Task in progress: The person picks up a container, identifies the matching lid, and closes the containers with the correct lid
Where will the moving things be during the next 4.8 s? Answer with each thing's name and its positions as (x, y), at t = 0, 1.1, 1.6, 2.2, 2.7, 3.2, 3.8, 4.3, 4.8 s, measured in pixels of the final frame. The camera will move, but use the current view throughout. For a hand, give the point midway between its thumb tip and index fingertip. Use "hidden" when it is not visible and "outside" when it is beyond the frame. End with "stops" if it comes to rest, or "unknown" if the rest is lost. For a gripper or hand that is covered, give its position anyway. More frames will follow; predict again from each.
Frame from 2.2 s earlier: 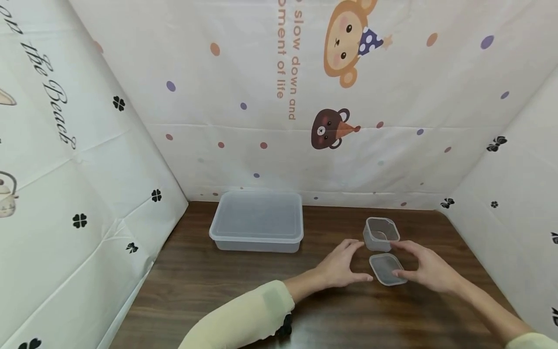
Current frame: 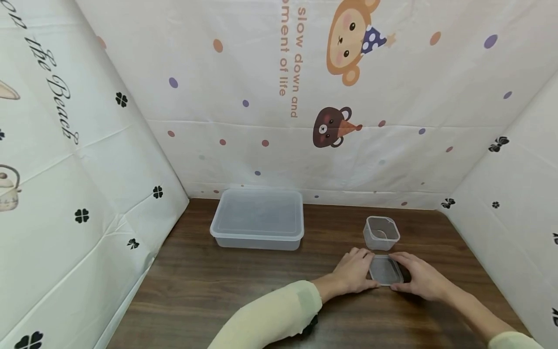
small square translucent plastic lid: (385, 270) (379, 270) (373, 264) (364, 262) (361, 256) (359, 253) (356, 250) stops
left hand: (382, 272) (374, 270) (369, 264) (358, 262) (353, 258) (347, 256) (345, 255) stops
right hand: (393, 274) (387, 272) (384, 267) (376, 265) (374, 260) (373, 257) stops

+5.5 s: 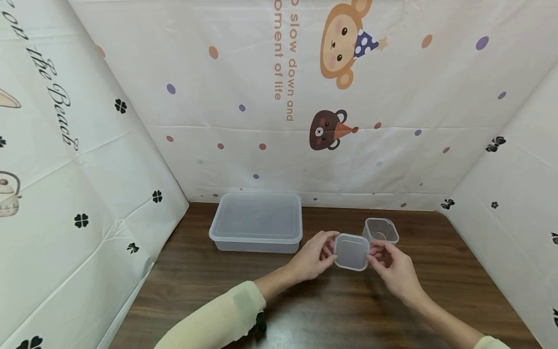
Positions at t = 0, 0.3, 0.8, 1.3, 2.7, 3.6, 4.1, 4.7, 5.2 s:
small square translucent plastic lid: (351, 252) (352, 250) (349, 250) (349, 249) (372, 226) (382, 220) (386, 221) stops
left hand: (341, 248) (343, 249) (341, 251) (341, 249) (365, 228) (375, 220) (381, 222) stops
right hand: (372, 255) (372, 253) (367, 253) (363, 256) (389, 233) (398, 225) stops

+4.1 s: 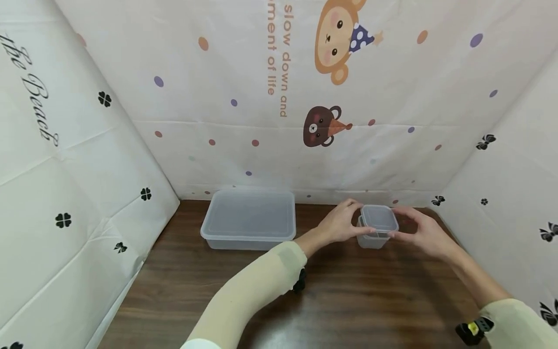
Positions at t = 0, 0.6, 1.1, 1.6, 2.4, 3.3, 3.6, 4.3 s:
left hand: (374, 219) (374, 221) (373, 221) (372, 224) (371, 226) stops
right hand: (395, 222) (393, 224) (393, 225) (391, 227) (389, 230) stops

